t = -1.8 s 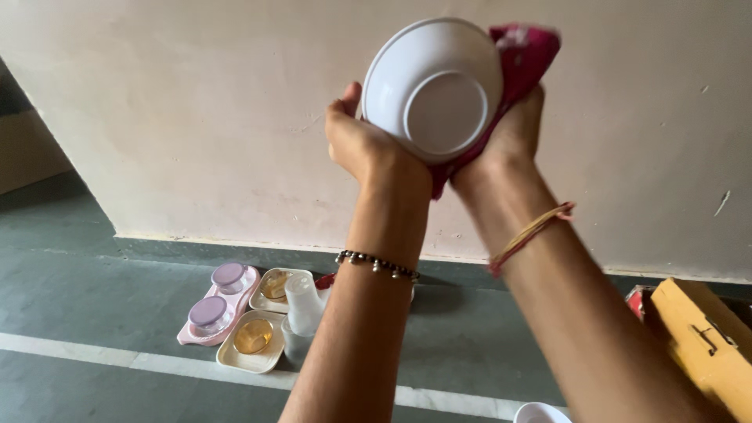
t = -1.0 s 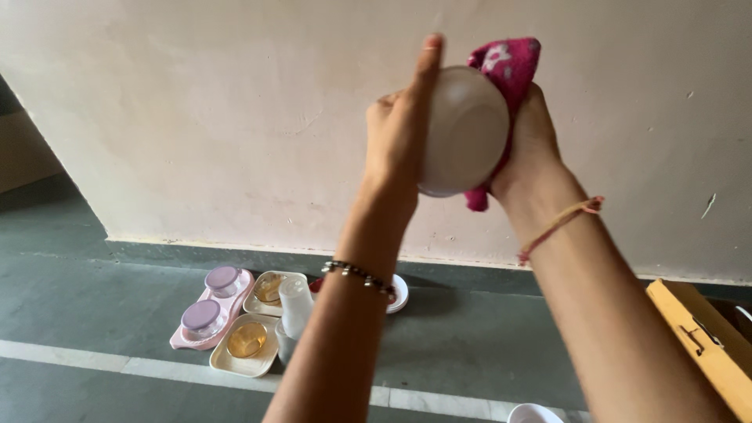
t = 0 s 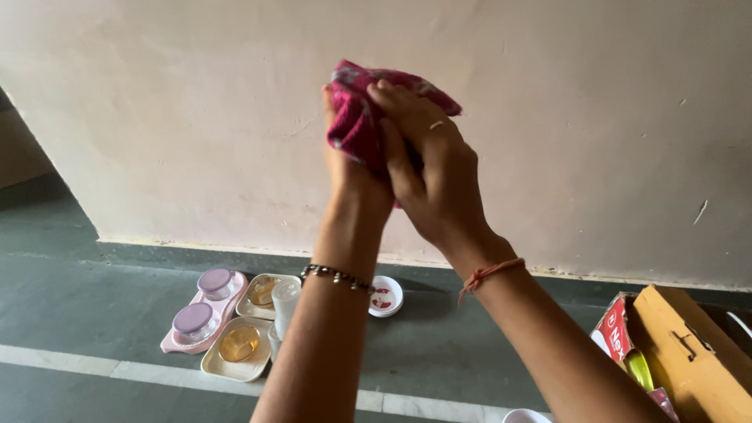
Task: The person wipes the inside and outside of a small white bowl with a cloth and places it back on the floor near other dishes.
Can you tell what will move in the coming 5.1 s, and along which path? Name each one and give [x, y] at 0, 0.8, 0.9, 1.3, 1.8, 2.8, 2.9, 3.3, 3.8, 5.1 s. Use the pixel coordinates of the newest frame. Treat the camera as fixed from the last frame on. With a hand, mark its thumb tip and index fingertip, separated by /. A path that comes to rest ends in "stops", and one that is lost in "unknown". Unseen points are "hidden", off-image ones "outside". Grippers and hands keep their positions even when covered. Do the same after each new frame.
small white bowl: [433, 122] [430, 140] [439, 139] [407, 142] [395, 147] [414, 129] [415, 128] [423, 121] [400, 131] [417, 128]
pink floral cloth: [370, 112] [452, 105] [449, 112] [438, 143] [392, 162] [416, 113] [403, 109] [402, 133] [420, 117] [450, 119]
left hand: [325, 90]/[391, 83] [376, 117]/[385, 147] [388, 113]/[403, 145] [368, 83]/[439, 105] [362, 80]/[414, 103] [413, 80]/[435, 77] [406, 81]/[436, 79] [382, 80]/[415, 103] [385, 87]/[428, 91] [385, 66]/[399, 62]
right hand: [389, 113]/[378, 77] [459, 71]/[444, 113] [468, 64]/[467, 119] [438, 116]/[415, 104] [404, 172]/[378, 129] [445, 65]/[426, 101] [434, 67]/[419, 97] [388, 136]/[409, 117] [417, 151]/[415, 91] [458, 79]/[445, 64]

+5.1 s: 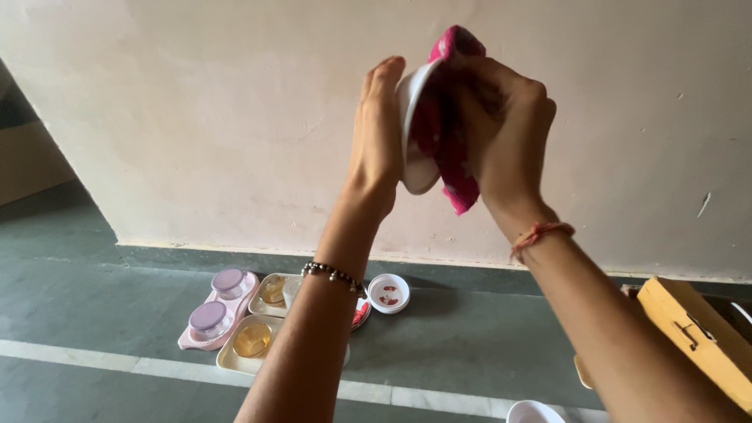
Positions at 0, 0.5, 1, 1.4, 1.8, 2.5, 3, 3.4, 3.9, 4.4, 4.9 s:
small white bowl: [419, 127] [400, 103] [378, 119] [401, 142] [396, 126] [390, 126] [382, 126] [375, 126] [410, 89] [437, 158] [411, 120]
pink floral cloth: [450, 118] [430, 80] [369, 126] [391, 118] [377, 139] [414, 175] [406, 118] [369, 147] [421, 130] [468, 173] [428, 161]
left hand: [387, 69]/[401, 64] [357, 63]/[402, 62] [331, 66]/[379, 76] [378, 84]/[413, 95] [364, 66]/[396, 79] [359, 82]/[394, 93] [397, 78]/[419, 82] [351, 81]/[382, 101] [376, 55]/[414, 77] [434, 135]/[433, 104] [381, 92]/[384, 44]
right hand: [456, 79]/[444, 64] [422, 114]/[424, 67] [392, 149]/[371, 126] [421, 140]/[385, 114] [381, 157]/[359, 129] [418, 102]/[398, 123] [428, 61]/[402, 94] [376, 186]/[385, 173] [419, 121]/[419, 116] [459, 84]/[445, 116] [431, 63]/[416, 96]

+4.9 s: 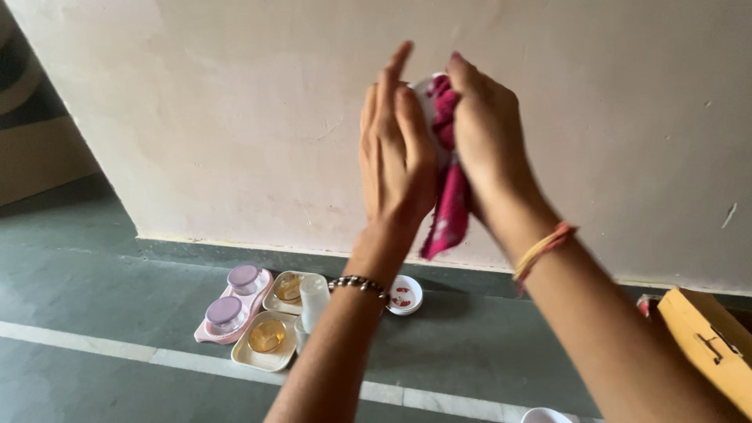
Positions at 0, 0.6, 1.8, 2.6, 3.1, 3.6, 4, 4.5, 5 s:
small white bowl: [432, 123] [428, 150] [434, 107] [470, 126] [425, 86] [397, 99] [445, 136] [448, 190] [460, 124]
pink floral cloth: [448, 165] [485, 158] [497, 121] [531, 133] [458, 93] [405, 89] [471, 105] [478, 207] [509, 161]
left hand: [405, 95]/[408, 47] [391, 38]/[397, 109] [331, 75]/[366, 71] [411, 44]/[436, 82] [385, 108]/[415, 84] [384, 93]/[412, 96] [398, 102]/[421, 111] [396, 64]/[433, 125] [353, 75]/[415, 114]
right hand: [455, 67]/[438, 99] [440, 84]/[411, 115] [474, 43]/[477, 73] [477, 44]/[464, 55] [518, 49]/[483, 67] [408, 77]/[420, 54] [492, 47]/[478, 103] [453, 90]/[453, 125] [505, 66]/[488, 96]

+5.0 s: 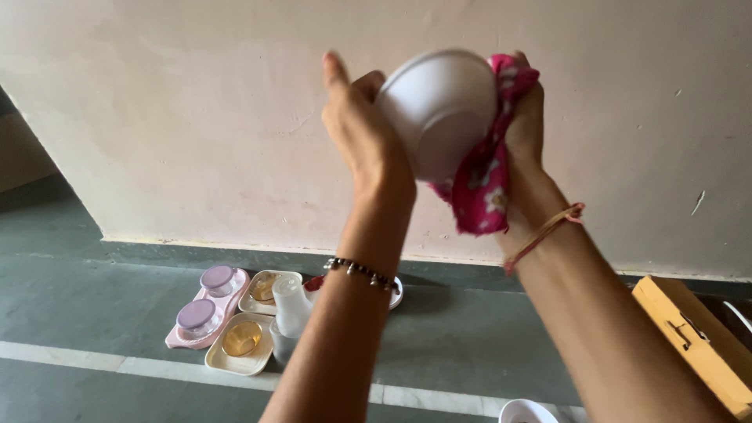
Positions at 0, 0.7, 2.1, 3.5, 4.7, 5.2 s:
small white bowl: [437, 115] [442, 169] [424, 122] [391, 126] [368, 135] [362, 118]
pink floral cloth: [488, 153] [475, 174] [483, 142] [425, 140] [390, 137] [407, 121]
left hand: [325, 62]/[391, 105] [403, 74]/[430, 130] [359, 93]/[389, 99] [367, 64]/[433, 77] [349, 88]/[398, 108] [398, 87]/[431, 91]
right hand: [483, 55]/[466, 86] [435, 95]/[448, 138] [477, 58]/[466, 89] [434, 123]/[437, 75] [376, 153]/[376, 171] [408, 58]/[402, 36]

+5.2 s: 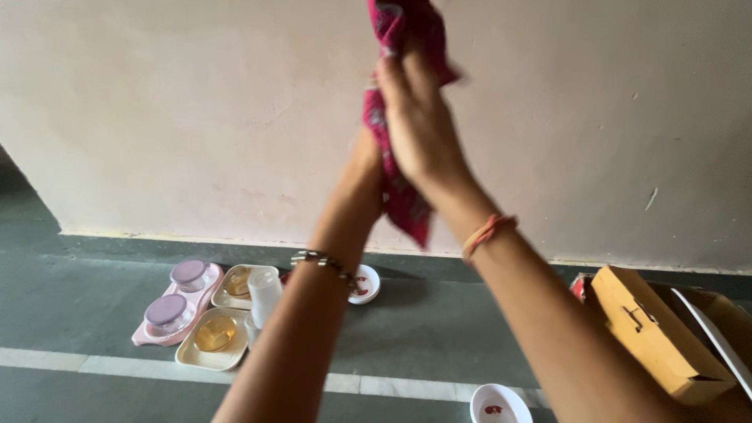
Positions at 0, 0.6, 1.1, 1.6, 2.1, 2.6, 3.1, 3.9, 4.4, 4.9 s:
small white bowl: [345, 114] [340, 96] [322, 127] [342, 139] [395, 142] [367, 148] [381, 137] [333, 100] [365, 119] [441, 124]
pink floral cloth: [390, 118] [352, 169] [362, 159] [363, 143] [414, 191] [397, 189] [333, 115] [346, 133] [376, 177] [475, 113]
left hand: [381, 84]/[414, 89] [303, 69]/[357, 98] [289, 95]/[347, 106] [319, 100]/[359, 110] [374, 99]/[400, 119] [357, 97]/[395, 111] [329, 110]/[363, 108] [301, 91]/[327, 97] [368, 99]/[391, 113] [403, 91]/[428, 105]
right hand: [391, 54]/[385, 32] [366, 110]/[344, 120] [351, 161]/[327, 127] [376, 194]/[357, 167] [403, 124]/[388, 104] [390, 122]/[373, 136] [320, 169]/[302, 140] [353, 128]/[335, 111] [365, 137]/[372, 107] [509, 75]/[482, 86]

